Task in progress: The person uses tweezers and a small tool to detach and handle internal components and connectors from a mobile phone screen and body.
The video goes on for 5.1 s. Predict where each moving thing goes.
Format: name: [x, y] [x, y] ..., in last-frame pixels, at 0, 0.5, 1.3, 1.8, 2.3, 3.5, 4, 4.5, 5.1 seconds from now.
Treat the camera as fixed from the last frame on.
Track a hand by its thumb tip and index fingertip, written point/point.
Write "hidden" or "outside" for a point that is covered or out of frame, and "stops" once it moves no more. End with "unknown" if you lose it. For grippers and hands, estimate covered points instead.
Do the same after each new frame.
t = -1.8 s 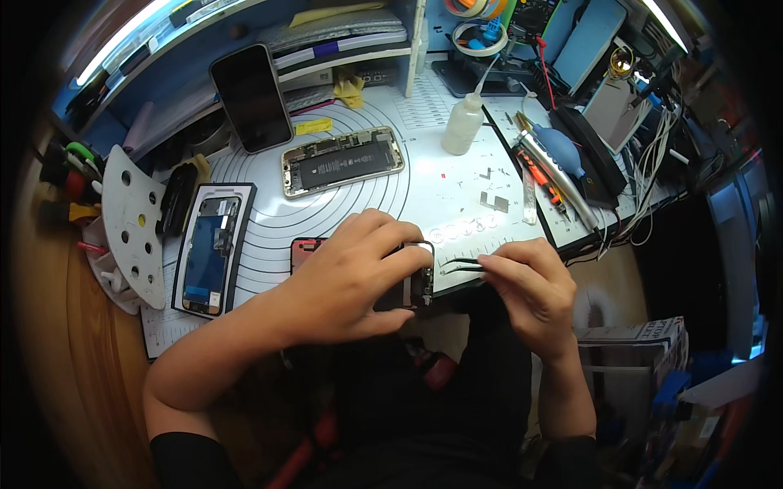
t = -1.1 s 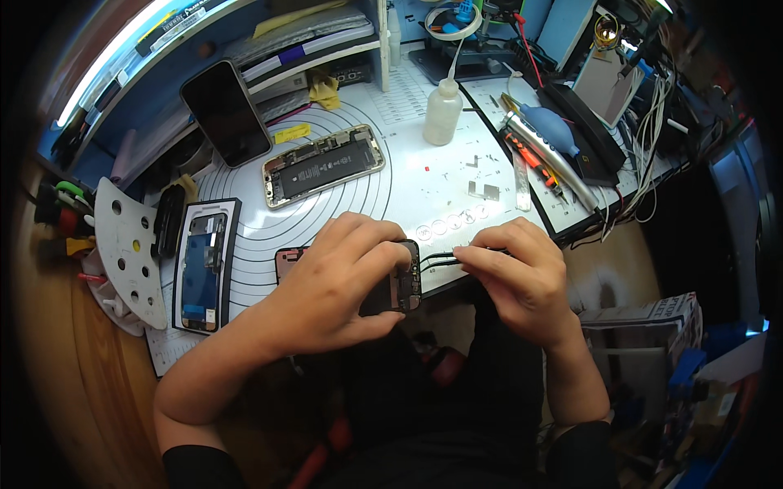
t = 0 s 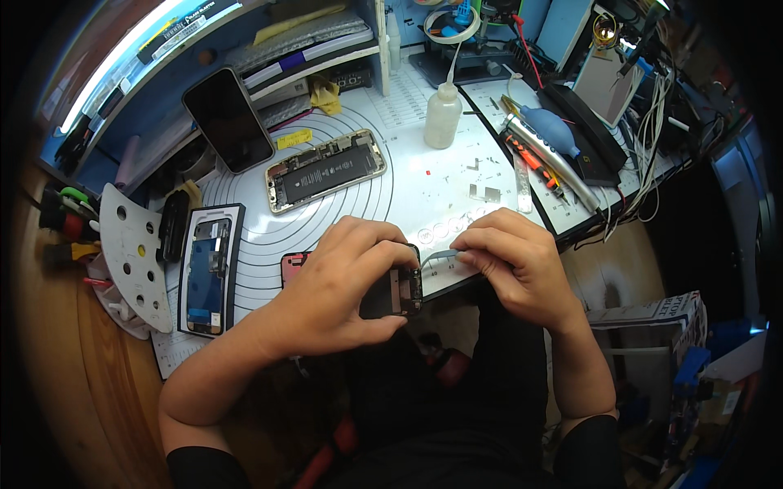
black curved tweezers: [453, 253] [451, 252] [450, 254] [450, 253] hidden [448, 256] [448, 255] [448, 255] [465, 267]

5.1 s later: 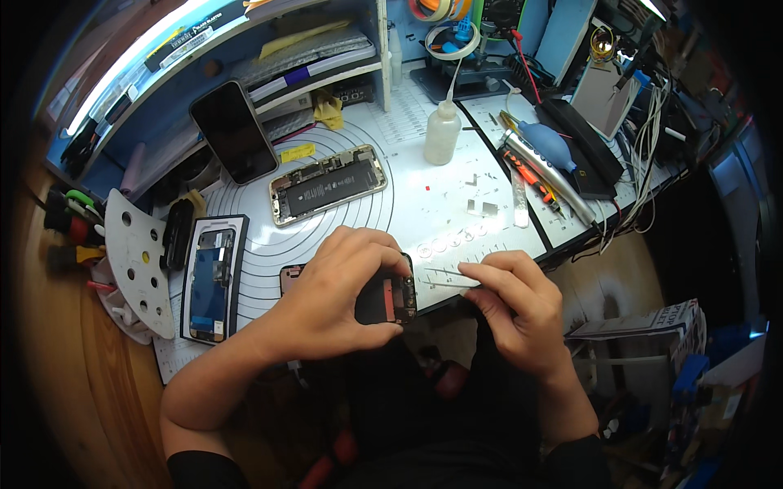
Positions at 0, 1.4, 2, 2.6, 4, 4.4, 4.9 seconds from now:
detached phone screen assembly: [371, 300] [373, 299] [378, 309] [378, 313] [374, 306] stops
black curved tweezers: [462, 280] [415, 352] [441, 339] [448, 333] [444, 328] [447, 327] [457, 318]
right hand: [471, 292]/[465, 269] [396, 366]/[407, 308] [440, 344]/[440, 327] [451, 336]/[444, 322] [440, 333]/[440, 317] [442, 331]/[445, 315] [454, 328]/[455, 304]

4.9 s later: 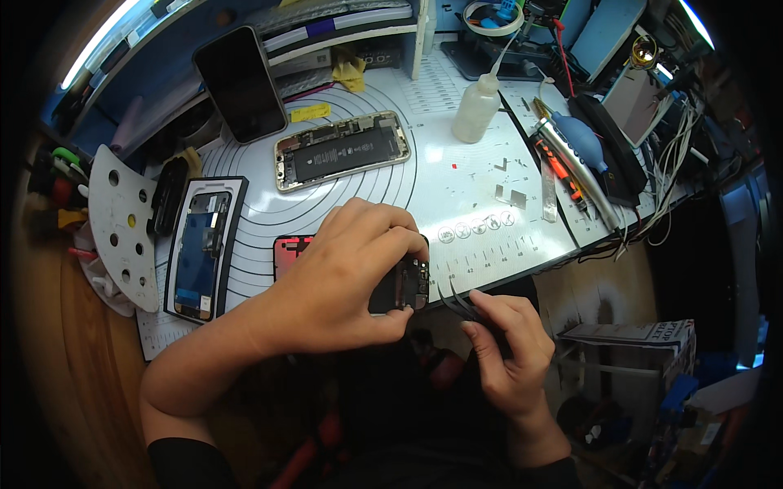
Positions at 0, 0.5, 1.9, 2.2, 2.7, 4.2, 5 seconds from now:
black curved tweezers: [471, 312] [644, 440] [461, 311] [462, 313] [494, 312] [497, 239] [470, 272]
left hand: [394, 307]/[415, 256] [396, 309]/[419, 260] [390, 319]/[416, 268] [390, 323]/[417, 272] [387, 315]/[415, 263] [397, 308]/[416, 256] [401, 308]/[416, 260]
right hand: [466, 322]/[471, 297] [569, 395]/[600, 364] [466, 316]/[469, 298] [461, 319]/[465, 299] [482, 315]/[493, 292] [498, 245]/[509, 221] [482, 285]/[477, 264]

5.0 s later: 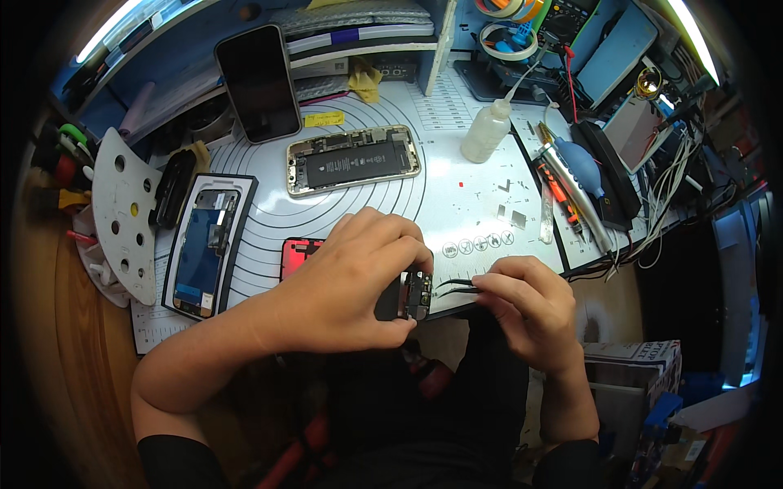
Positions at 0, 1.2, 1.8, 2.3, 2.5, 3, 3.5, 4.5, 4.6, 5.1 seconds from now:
black curved tweezers: [470, 286] [462, 287] [470, 310] [464, 318] [463, 317] [453, 320] [449, 320] [437, 327] [437, 326] [456, 330]
right hand: [479, 299]/[478, 279] [486, 299]/[471, 280] [481, 337]/[467, 315] [474, 347]/[465, 320] [470, 348]/[462, 322] [466, 331]/[463, 315] [465, 332]/[461, 316] [451, 336]/[452, 324] [452, 335]/[453, 323] [447, 343]/[455, 322]

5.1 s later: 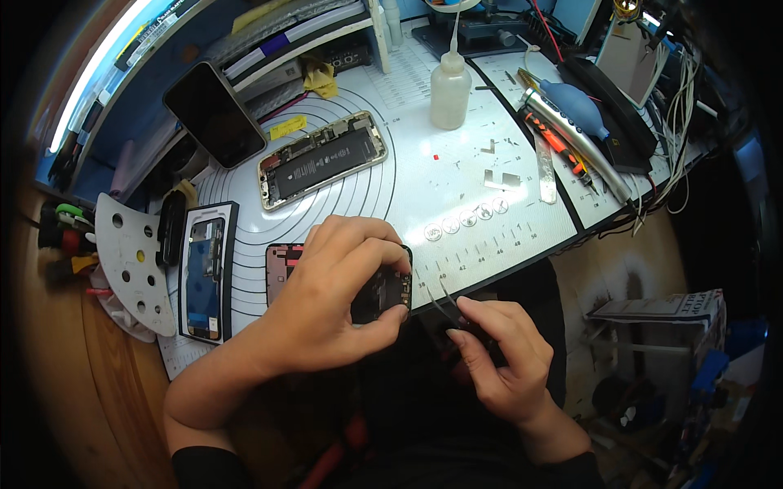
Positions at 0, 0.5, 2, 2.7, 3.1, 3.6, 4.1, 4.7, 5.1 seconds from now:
detached phone screen assembly: [367, 294] [363, 296] [361, 286] [361, 285] [361, 285] [361, 285] [361, 286] [371, 292] [384, 287]
black curved tweezers: [459, 319] [438, 326] [436, 314] stops
right hand: [453, 333]/[454, 311] [445, 345]/[441, 322] [435, 333]/[435, 311] [432, 334]/[433, 311] [431, 333]/[430, 312] [429, 334]/[429, 311] [431, 330]/[433, 311] [436, 329]/[440, 306] [435, 330]/[439, 307]

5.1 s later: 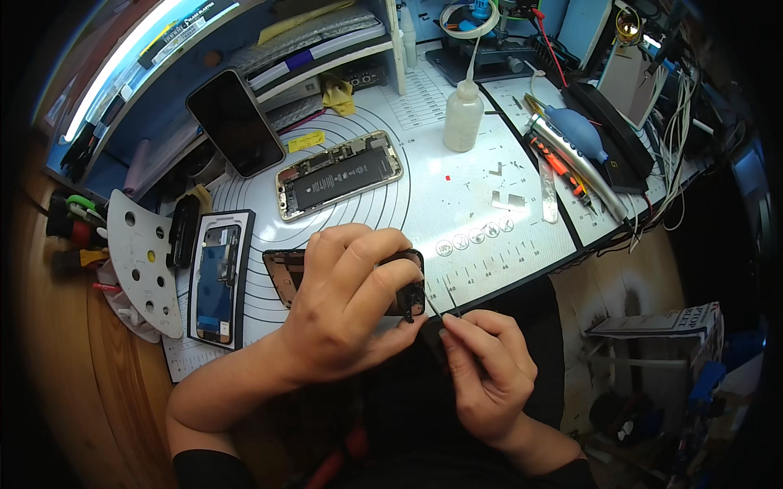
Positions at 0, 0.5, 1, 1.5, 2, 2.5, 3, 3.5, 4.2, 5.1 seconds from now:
detached phone screen assembly: [398, 297] [397, 312] [406, 319] [409, 321] [400, 317] [390, 313] [390, 304] [394, 308] [392, 306] [385, 302]
black curved tweezers: [445, 323] [474, 316] [472, 316] [469, 315] [467, 306] [483, 314] [471, 324] [466, 314] [462, 312] [458, 311]
left hand: [405, 311]/[412, 270] [409, 334]/[421, 287] [414, 344]/[426, 299] [414, 343]/[430, 298] unknown
right hand: [443, 339]/[448, 317] [497, 331]/[486, 304] [503, 335]/[481, 307] [504, 333]/[480, 306] [499, 316]/[477, 299] [487, 324]/[487, 303] [479, 332]/[477, 312] [486, 322]/[474, 305] [477, 326]/[467, 305] [466, 327]/[463, 304]

